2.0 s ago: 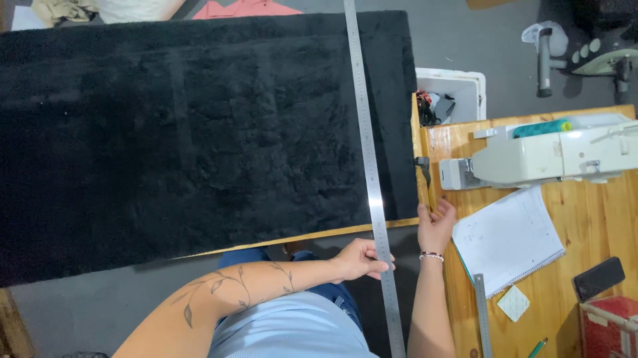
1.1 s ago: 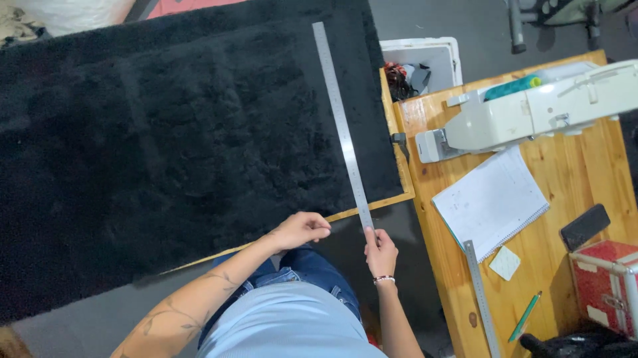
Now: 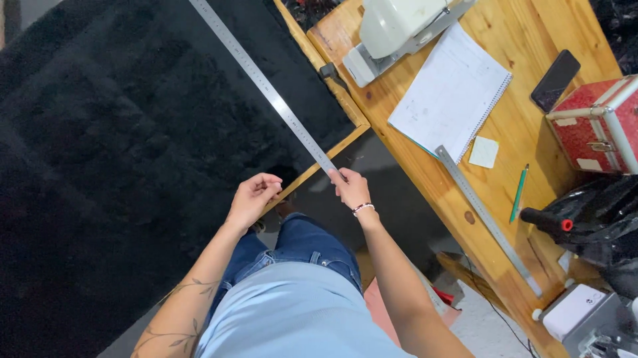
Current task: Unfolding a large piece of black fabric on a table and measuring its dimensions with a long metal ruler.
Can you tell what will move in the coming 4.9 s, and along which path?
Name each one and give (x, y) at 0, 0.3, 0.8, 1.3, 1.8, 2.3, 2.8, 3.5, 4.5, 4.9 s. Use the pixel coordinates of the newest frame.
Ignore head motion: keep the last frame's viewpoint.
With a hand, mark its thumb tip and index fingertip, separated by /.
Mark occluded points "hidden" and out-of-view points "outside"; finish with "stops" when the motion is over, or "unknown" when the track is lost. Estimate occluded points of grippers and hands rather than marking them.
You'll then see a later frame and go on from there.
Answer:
long metal ruler: (309, 142) (307, 141) (304, 137) (305, 138) (305, 138) (253, 184) (136, 286) (128, 299) (126, 295) (85, 332)
left hand: (280, 185)/(282, 181) (275, 187)/(277, 182) (258, 194)/(260, 190) (258, 193)/(260, 189) (254, 195)/(256, 191) (188, 239)/(191, 233) (78, 324)/(82, 314) (98, 297)/(84, 272) (62, 308)/(52, 288) outside
right hand: (328, 173)/(331, 186) (328, 172)/(330, 185) (327, 171)/(331, 184) (328, 171)/(331, 184) (329, 170)/(332, 183) (281, 221)/(285, 234) (165, 321)/(173, 331) (148, 332)/(161, 337) (153, 329)/(163, 336) outside

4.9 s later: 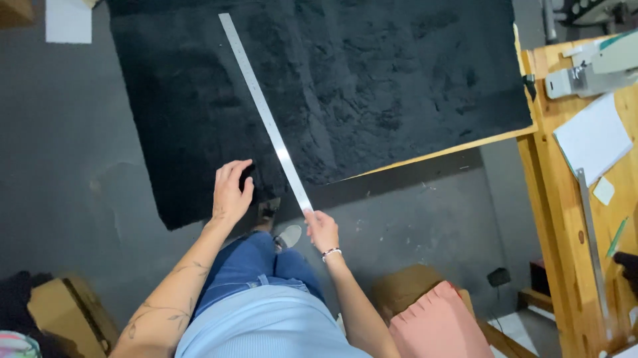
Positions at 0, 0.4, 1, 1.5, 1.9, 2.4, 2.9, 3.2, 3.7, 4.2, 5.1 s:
long metal ruler: (290, 172) (267, 179) (250, 185) (250, 188) (250, 188) (251, 183) (277, 181) (323, 161) (358, 145) (385, 141) (406, 143)
left hand: (250, 180)/(252, 163) (245, 192)/(249, 178) (241, 154)/(240, 125) (237, 151)/(235, 121) (236, 151)/(235, 122) (212, 177)/(218, 169) (237, 137)/(241, 134) (259, 142)/(262, 140) (295, 152)/(297, 152) (319, 152)/(316, 155) (302, 168)/(299, 172)
right hand: (307, 212)/(306, 224) (281, 217)/(281, 228) (259, 223)/(260, 235) (256, 222)/(256, 234) (255, 223)/(255, 235) (258, 221)/(259, 233) (306, 208)/(317, 219) (371, 170)/(386, 172) (410, 137)/(420, 130) (437, 128)/(435, 125) (548, 111)/(544, 111)

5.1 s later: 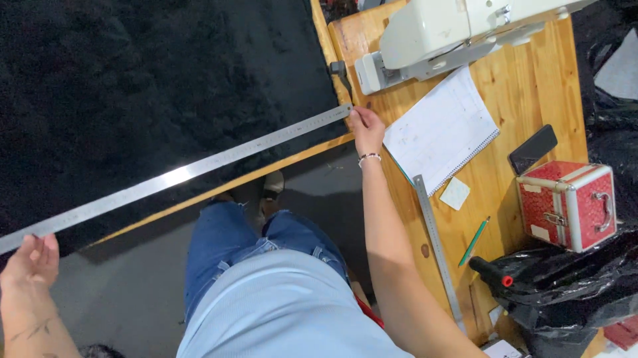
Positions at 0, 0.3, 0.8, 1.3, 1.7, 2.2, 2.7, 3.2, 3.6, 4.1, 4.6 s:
long metal ruler: (150, 187) (146, 186) (142, 185) (138, 183) (148, 171) (143, 179) (144, 185) (128, 196) (131, 195) (135, 196) (137, 194)
left hand: (29, 231)/(31, 235) (34, 236)/(29, 246) (33, 243)/(31, 247) (65, 247)/(57, 239) (95, 207)/(89, 194) (94, 215)/(89, 202) (99, 223)/(94, 206) (96, 227)/(93, 208) stops
right hand: (353, 111)/(354, 108) (348, 111)/(350, 108) (344, 112)/(346, 109) (349, 106)/(356, 101) (341, 108)/(344, 99) (342, 108)/(347, 98) (342, 107)/(347, 97) (346, 106)/(348, 100) (344, 110)/(342, 105) stops

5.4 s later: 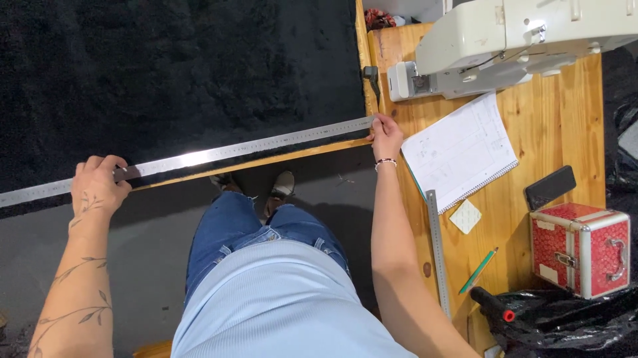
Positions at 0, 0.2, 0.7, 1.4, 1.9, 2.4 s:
left hand: (121, 184)/(124, 166) (122, 184)/(126, 166) (130, 182)/(130, 167) (208, 194)/(213, 184) (244, 198)/(250, 191) (279, 196)/(285, 191)
right hand: (376, 119)/(374, 114) (376, 119)/(374, 114) (378, 119)/(380, 114) (390, 131)/(388, 131) (396, 163)/(387, 162) (446, 240)/(439, 237)

